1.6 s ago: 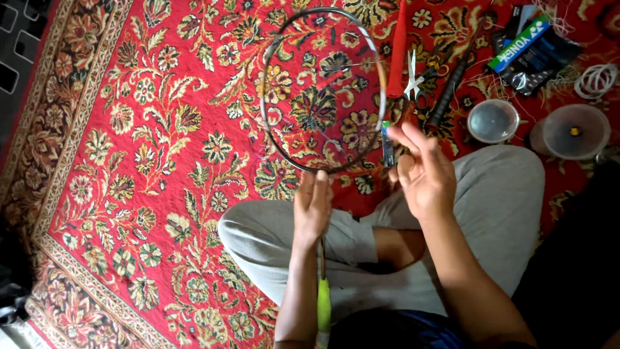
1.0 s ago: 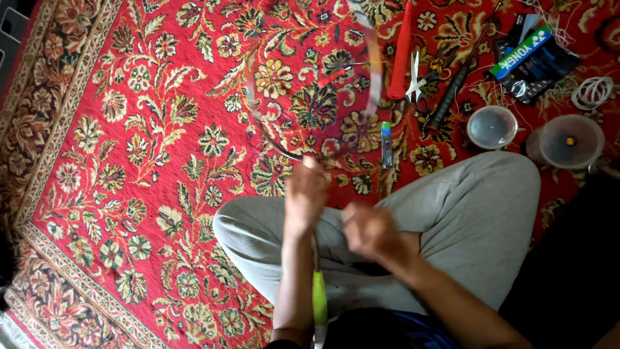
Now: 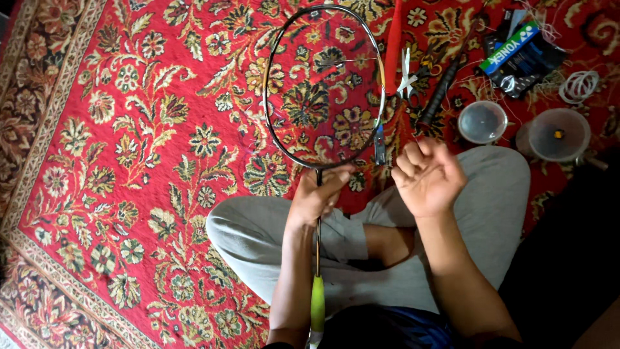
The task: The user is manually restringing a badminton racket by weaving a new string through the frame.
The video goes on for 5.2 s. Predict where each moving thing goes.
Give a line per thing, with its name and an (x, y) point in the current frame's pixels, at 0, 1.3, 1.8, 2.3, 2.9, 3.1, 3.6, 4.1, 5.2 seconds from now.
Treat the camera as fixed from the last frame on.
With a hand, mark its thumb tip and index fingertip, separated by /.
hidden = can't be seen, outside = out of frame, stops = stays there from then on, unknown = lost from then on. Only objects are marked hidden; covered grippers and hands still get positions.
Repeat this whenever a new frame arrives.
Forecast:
black badminton racket with neon green grip: (320, 169) (331, 180) (331, 178) (296, 171) (315, 181) (318, 183) (323, 185) (303, 176) (336, 75)
thin purple racket string: (337, 131) (355, 146) (355, 146) (311, 135) (339, 147) (343, 150) (347, 150) (351, 165) hidden
left hand: (349, 175)/(354, 171) (359, 192)/(363, 186) (361, 183)/(363, 190) (311, 168)/(327, 171) (345, 190)/(351, 182) (351, 192)/(355, 183) (355, 195)/(360, 187) (334, 168)/(340, 161) (314, 107)/(326, 115)
right hand: (441, 147)/(429, 152) (387, 166)/(384, 165) (381, 163)/(371, 161) (355, 196)/(347, 201) (384, 165)/(382, 146) (374, 168)/(371, 165) (372, 172)/(397, 143) (414, 174)/(400, 159) (346, 180)/(346, 189)

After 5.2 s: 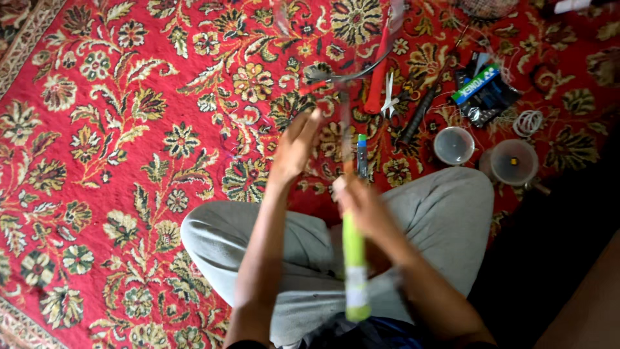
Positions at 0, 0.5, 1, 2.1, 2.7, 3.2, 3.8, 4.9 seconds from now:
black badminton racket with neon green grip: (343, 87) (382, 108) (381, 110) (371, 112) stops
thin purple racket string: hidden (246, 154) (229, 154) (196, 159) (192, 158) (176, 160) (201, 145) (202, 141)
left hand: (319, 115)/(326, 124) (261, 187)/(265, 187) (239, 200)/(241, 197) (206, 179)/(207, 171) (210, 183)/(211, 173) (230, 190)/(228, 186) (143, 217)/(144, 215) (148, 202)/(152, 195)
right hand: (341, 190)/(340, 199) (390, 176)/(397, 201) (386, 167)/(405, 152) (276, 135)/(279, 138) (232, 141)/(232, 143) (219, 175)/(195, 168) (367, 67)/(363, 73) (385, 1)/(381, 3)

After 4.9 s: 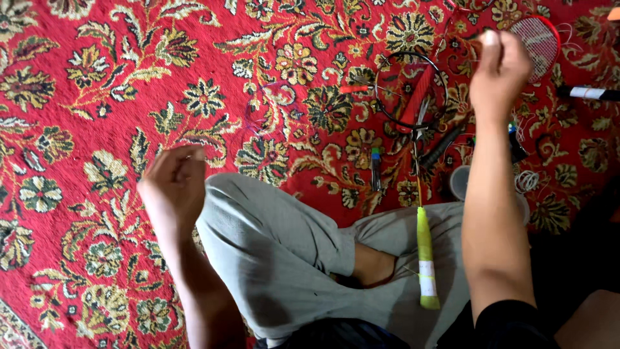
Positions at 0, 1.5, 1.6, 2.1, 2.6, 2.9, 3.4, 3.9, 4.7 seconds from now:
thin purple racket string: (271, 109) (254, 125) (253, 121) (248, 125) (273, 141) (243, 147) (295, 159) (298, 158) (275, 160)
left hand: (194, 155)/(200, 150) (204, 177)/(205, 174) (216, 173)/(216, 168) (214, 170)/(213, 187) (288, 163)/(280, 177) (208, 167)/(207, 167) (281, 163)/(276, 165) (287, 166)/(289, 175) (253, 172)/(254, 171)
right hand: (491, 35)/(484, 35) (404, 51)/(403, 50) (391, 56)/(388, 51) (393, 61)/(390, 62) (301, 158)/(293, 159) (438, 51)/(435, 46) (324, 152)/(316, 153) (311, 148)/(290, 126) (295, 149)/(292, 157)

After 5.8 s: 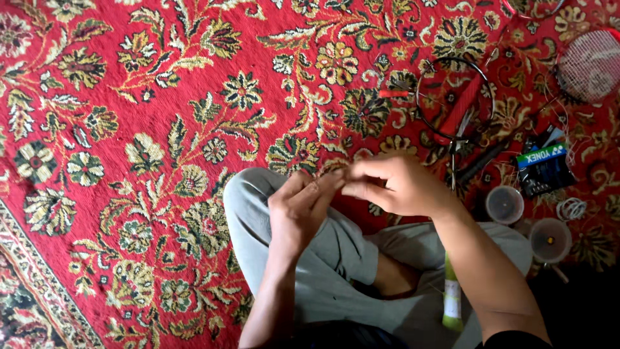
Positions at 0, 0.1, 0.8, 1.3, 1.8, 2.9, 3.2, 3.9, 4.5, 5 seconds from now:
thin purple racket string: (344, 174) (340, 174) (333, 192) (340, 185) (342, 187) (338, 196) (362, 136) (381, 162) (397, 185) (402, 118)
left hand: (340, 183)/(339, 180) (323, 181)/(320, 180) (313, 199)/(316, 199) (305, 213)/(310, 223) (341, 198)/(340, 194) (327, 203)/(328, 198) (244, 205)/(239, 203) (247, 196)/(256, 209) (307, 181)/(307, 202) (394, 137)/(398, 149)
right hand: (344, 184)/(345, 187) (359, 166)/(353, 173) (398, 169)/(386, 143) (465, 82)/(454, 85) (353, 195)/(345, 190) (346, 215)/(333, 207) (450, 83)/(447, 89) (429, 132)/(437, 101) (412, 186)/(400, 187) (455, 143)/(447, 151)

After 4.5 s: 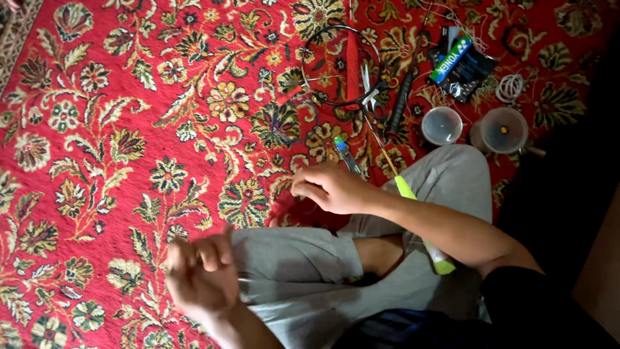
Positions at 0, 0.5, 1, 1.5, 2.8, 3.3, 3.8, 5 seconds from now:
black badminton racket with neon green grip: (359, 104) (361, 103) (363, 140) (354, 147) (379, 189) (379, 191) (374, 195) (362, 215)
thin purple racket string: (276, 199) (273, 128) (339, 122) (343, 128) (355, 154) (359, 159) (354, 161) (294, 159)
left hand: (175, 258)/(193, 270) (277, 147)/(290, 153) (354, 163)/(353, 154) (366, 170)/(369, 170) (334, 211)/(334, 203) (368, 213)/(364, 209) (364, 212)/(361, 210) (262, 168)/(268, 164)
right hand: (296, 188)/(293, 192) (351, 106)/(353, 116) (359, 148)/(357, 149) (362, 157)/(362, 162) (373, 205)/(372, 208) (381, 211)/(372, 204) (374, 216)/(363, 205) (347, 225)/(341, 224)

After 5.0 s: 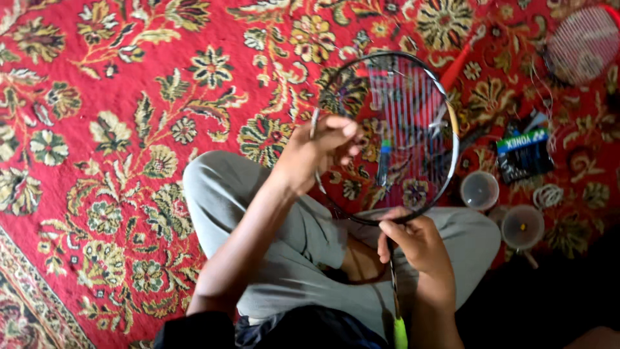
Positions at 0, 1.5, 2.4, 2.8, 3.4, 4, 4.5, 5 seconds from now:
black badminton racket with neon green grip: (389, 224) (367, 222) (365, 220) (366, 220) (365, 214) (391, 193) stops
thin purple racket string: (387, 141) (347, 125) (333, 121) (342, 122) (352, 120) (396, 126) (399, 126) (403, 126)
left hand: (355, 129)/(356, 128) (319, 81)/(324, 87) (274, 51)/(282, 45) (298, 60)/(299, 52) (315, 77)/(319, 62) (373, 163)/(353, 128) (377, 173)/(361, 137) (378, 183)/(367, 148)
right hand: (381, 227)/(377, 222) (359, 219)/(357, 228) (358, 218)/(352, 221) (358, 218)/(353, 221) (359, 210)/(353, 221) (387, 199)/(381, 182) (390, 199)/(384, 183) (393, 199)/(385, 186)

